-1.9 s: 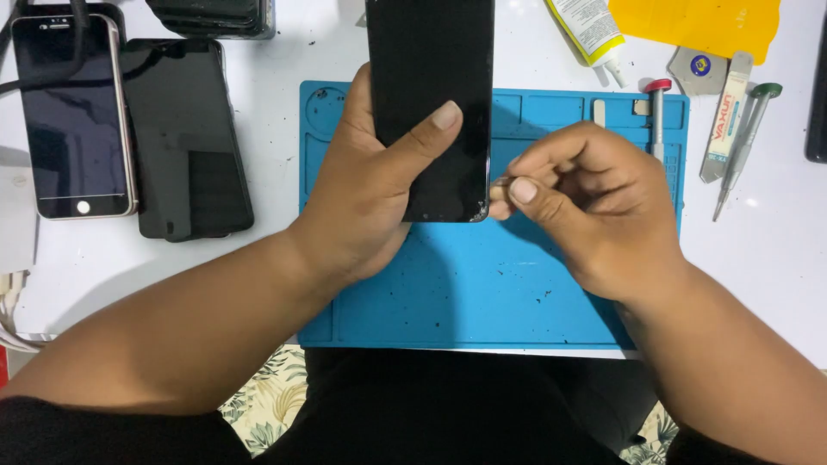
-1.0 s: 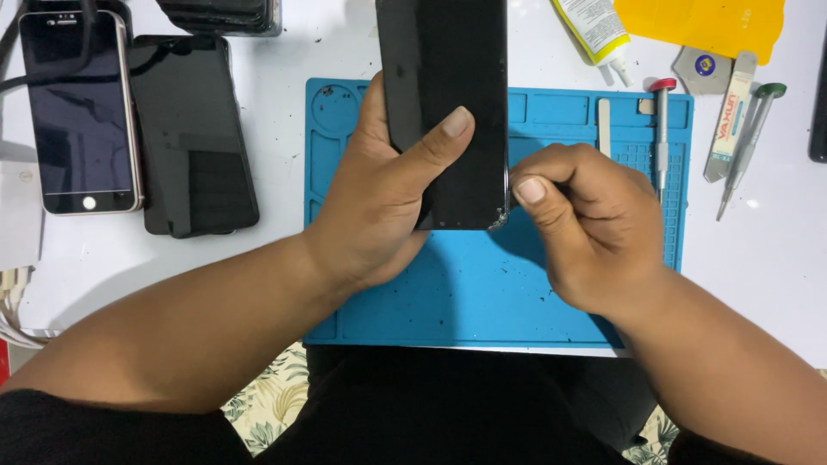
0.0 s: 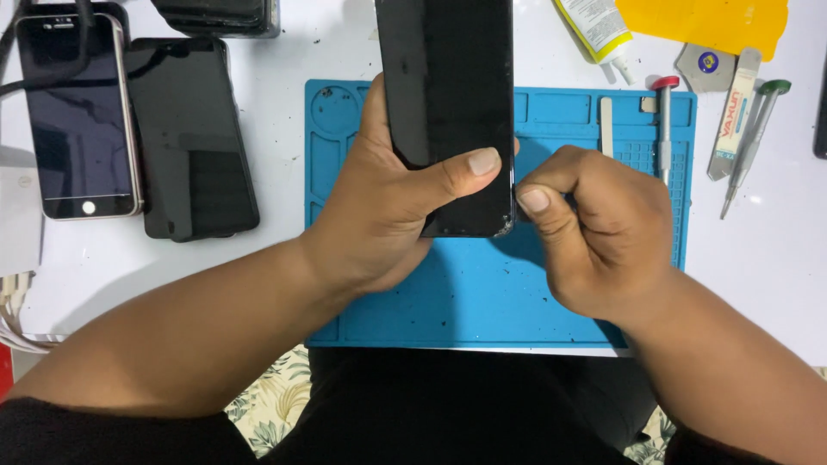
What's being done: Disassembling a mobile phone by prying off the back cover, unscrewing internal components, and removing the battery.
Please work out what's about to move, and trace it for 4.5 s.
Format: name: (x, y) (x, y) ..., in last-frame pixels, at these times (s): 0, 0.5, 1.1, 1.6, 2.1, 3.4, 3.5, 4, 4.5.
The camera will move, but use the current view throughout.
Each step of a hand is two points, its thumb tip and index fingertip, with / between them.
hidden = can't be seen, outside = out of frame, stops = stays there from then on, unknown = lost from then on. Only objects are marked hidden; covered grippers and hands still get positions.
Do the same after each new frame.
black smartphone with orange battery: (450, 106) (423, 85) (451, 97) (462, 100) (432, 87) (459, 107) (460, 108) (460, 105) (457, 98)
small silver scalpel blade: hidden hidden (505, 189) (505, 204) (531, 169) hidden hidden hidden hidden
left hand: (490, 160)/(458, 79) (468, 128)/(422, 34) (494, 155)/(450, 59) (497, 157)/(452, 75) (475, 139)/(421, 50) (481, 133)/(464, 63) (481, 131)/(464, 62) (484, 133)/(463, 69) (485, 134)/(454, 56)
right hand: (535, 189)/(530, 210) (528, 162)/(532, 180) (511, 188)/(505, 199) (532, 192)/(523, 201) (557, 158)/(547, 150) (512, 210)/(515, 154) (510, 207)/(516, 157) stops

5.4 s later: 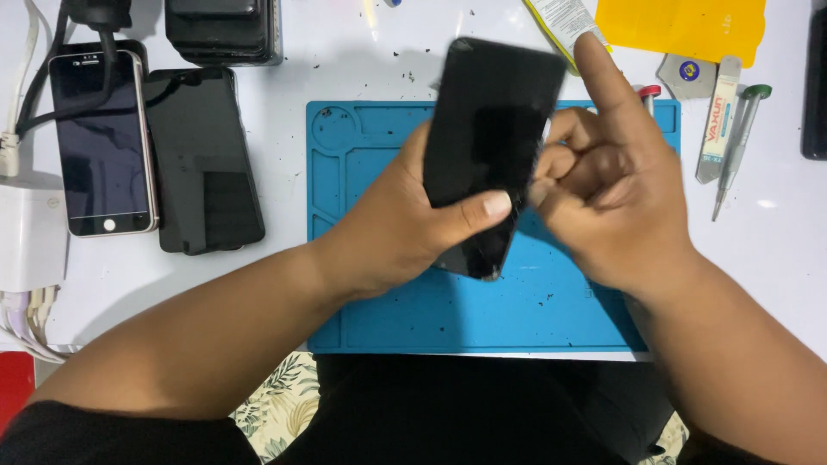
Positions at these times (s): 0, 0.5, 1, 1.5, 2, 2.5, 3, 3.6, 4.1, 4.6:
black smartphone with orange battery: (488, 155) (508, 186) (516, 215) (501, 206) (421, 122) (420, 141) (374, 143) (380, 158) (378, 166) (375, 167)
dark phone back cover: hidden hidden hidden hidden hidden (439, 125) (380, 143) (395, 158) (382, 166) (379, 167)
left hand: (506, 203)/(493, 134) (516, 230)/(517, 152) (510, 264)/(528, 168) (434, 112)/(469, 182) (388, 93)/(354, 57) (417, 106)/(355, 59) (353, 89)/(352, 79) (353, 92)/(385, 83) (344, 89)/(407, 83) (343, 85)/(404, 82)
right hand: (527, 186)/(589, 44) (587, 132)/(580, 86) (603, 130)/(588, 134) (633, 178)/(571, 115) (515, 185)/(525, 140) (514, 211)/(516, 133) (503, 173)/(496, 157) (497, 183)/(510, 176) (504, 191)/(508, 185) (510, 193)/(516, 196)

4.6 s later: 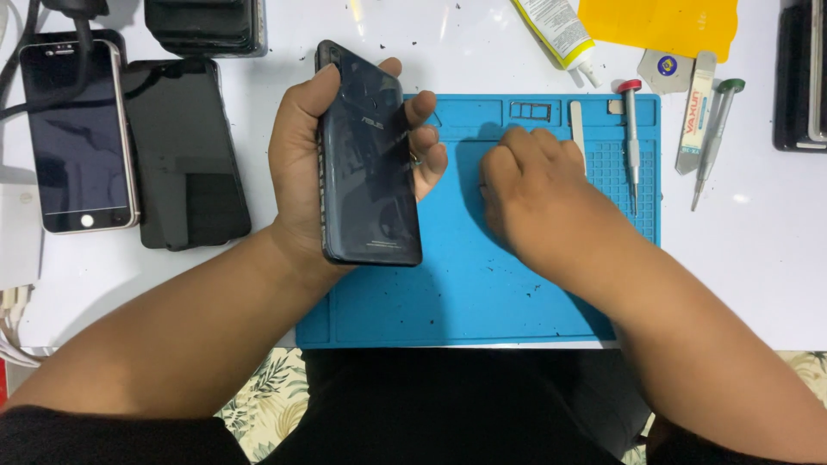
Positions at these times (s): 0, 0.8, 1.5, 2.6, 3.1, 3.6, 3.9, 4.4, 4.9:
black smartphone with orange battery: (366, 158) (369, 156) (403, 155) (417, 164) (419, 163) (405, 165) (407, 170) (413, 164) (423, 171)
dark phone back cover: (370, 158) (378, 156) (405, 152) (425, 128) (431, 125) (429, 132) (439, 137) (456, 118) (495, 110)
left hand: (333, 75)/(394, 72) (359, 74)/(396, 95) (398, 99)/(382, 58) (395, 122)/(363, 32) (367, 96)/(366, 37) (342, 91)/(355, 41) (357, 97)/(360, 47) (340, 77)/(378, 39) (361, 77)/(395, 32)
right hand: (499, 186)/(505, 188) (531, 68)/(527, 58) (463, 256)/(459, 203) (552, 212)/(540, 177) (557, 197)/(551, 163) (501, 212)/(495, 147) (501, 172)/(486, 148) (518, 164)/(498, 141) (537, 157)/(549, 87)

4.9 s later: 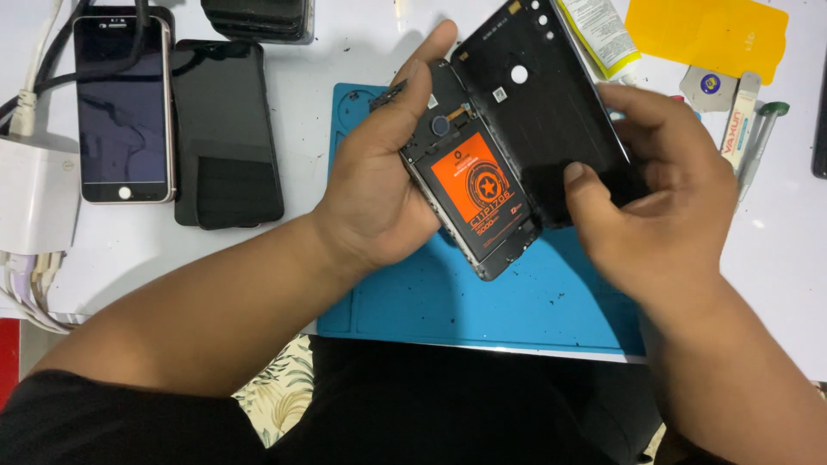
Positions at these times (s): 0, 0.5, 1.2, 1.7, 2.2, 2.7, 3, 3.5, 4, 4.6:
black smartphone with orange battery: (465, 171) (409, 141) (395, 136) (417, 157) (432, 164) (465, 175) (474, 184) (482, 190) (489, 196) (485, 204)
dark phone back cover: (549, 114) (594, 118) (518, 235) (531, 233) stops
red-capped precision screwdriver: (669, 153) (669, 153) (669, 153) (669, 153) (669, 153) (669, 153) (645, 151) (675, 104) outside (620, 72)
left hand: (416, 71)/(452, 29) (339, 26)/(405, 24) (314, 32)/(395, 39) (373, 58)/(418, 89) (421, 64)/(480, 107) (438, 76)/(526, 86) (452, 81)/(535, 109) (511, 175)/(539, 129) (515, 183)/(548, 149) (512, 195)/(537, 152)
right hand: (583, 164)/(603, 95) (618, 173)/(607, 120) (548, 273)/(535, 246) (622, 170)/(649, 168) (742, 88)/(756, 101) (662, 129)/(680, 155) (648, 133)/(667, 157) (697, 118)/(700, 149) (740, 87)/(708, 123) (611, 174)/(720, 79)

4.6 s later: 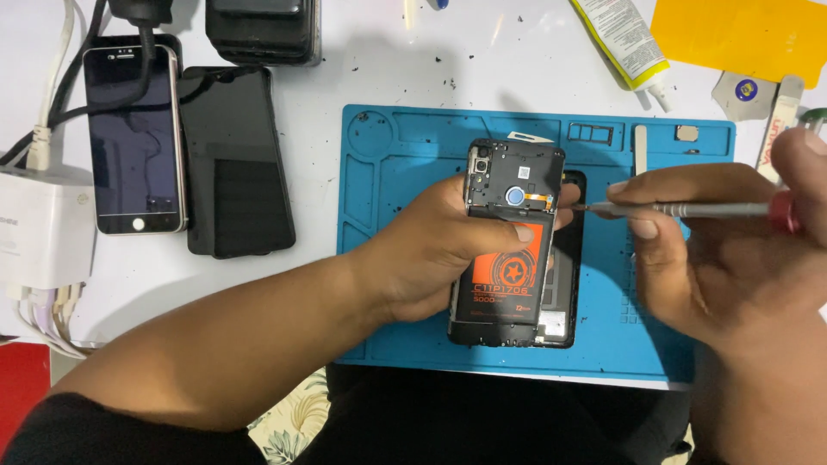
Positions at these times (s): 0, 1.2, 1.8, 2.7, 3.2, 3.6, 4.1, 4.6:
black smartphone with orange battery: (507, 243) (509, 250) (506, 251) (505, 247) (503, 246) (503, 246) (511, 258) (511, 260)
red-capped precision screwdriver: (691, 209) (637, 227) (653, 222) (662, 213) (681, 206) (671, 206) (711, 181) (705, 188)
left hand: (536, 239)/(561, 184) (541, 242)/(567, 199) (540, 241)/(567, 200) (535, 240)/(564, 196) (538, 236)/(564, 194) (540, 240)/(562, 195) (541, 266)/(582, 214) (541, 266)/(574, 209)
right hand: (645, 216)/(780, 133) (613, 234)/(655, 209) (617, 252)/(626, 195) (647, 232)/(740, 142) (670, 207)/(815, 133) (656, 211)/(760, 143) (693, 187)/outside (682, 190)/outside

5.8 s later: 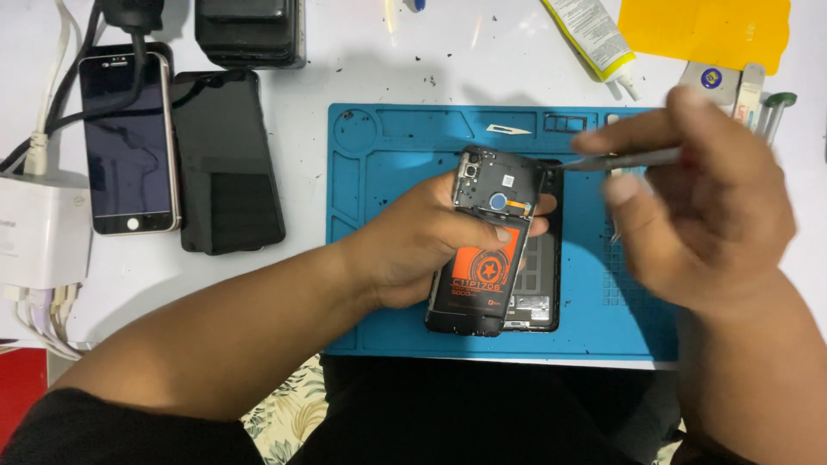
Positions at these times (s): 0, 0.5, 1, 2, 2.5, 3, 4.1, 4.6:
black smartphone with orange battery: (483, 242) (482, 243) (484, 241) (487, 253) (486, 259) (488, 267) stops
red-capped precision screwdriver: (627, 160) (623, 176) (634, 168) (632, 177) (599, 193) (596, 194) (587, 186) (587, 197)
left hand: (512, 245)/(544, 200) (510, 242)/(544, 200) (509, 244)/(545, 197) (513, 256)/(550, 204) (513, 262)/(549, 217) (514, 270)/(546, 218) (517, 265)/(545, 226) (513, 270)/(541, 235)
right hand: (623, 177)/(689, 93) (597, 170)/(645, 150) (633, 192)/(716, 112) (619, 184)/(765, 110) (593, 202)/(688, 139) (577, 207)/(620, 153) (565, 191)/(570, 173) (558, 217)/(576, 172)

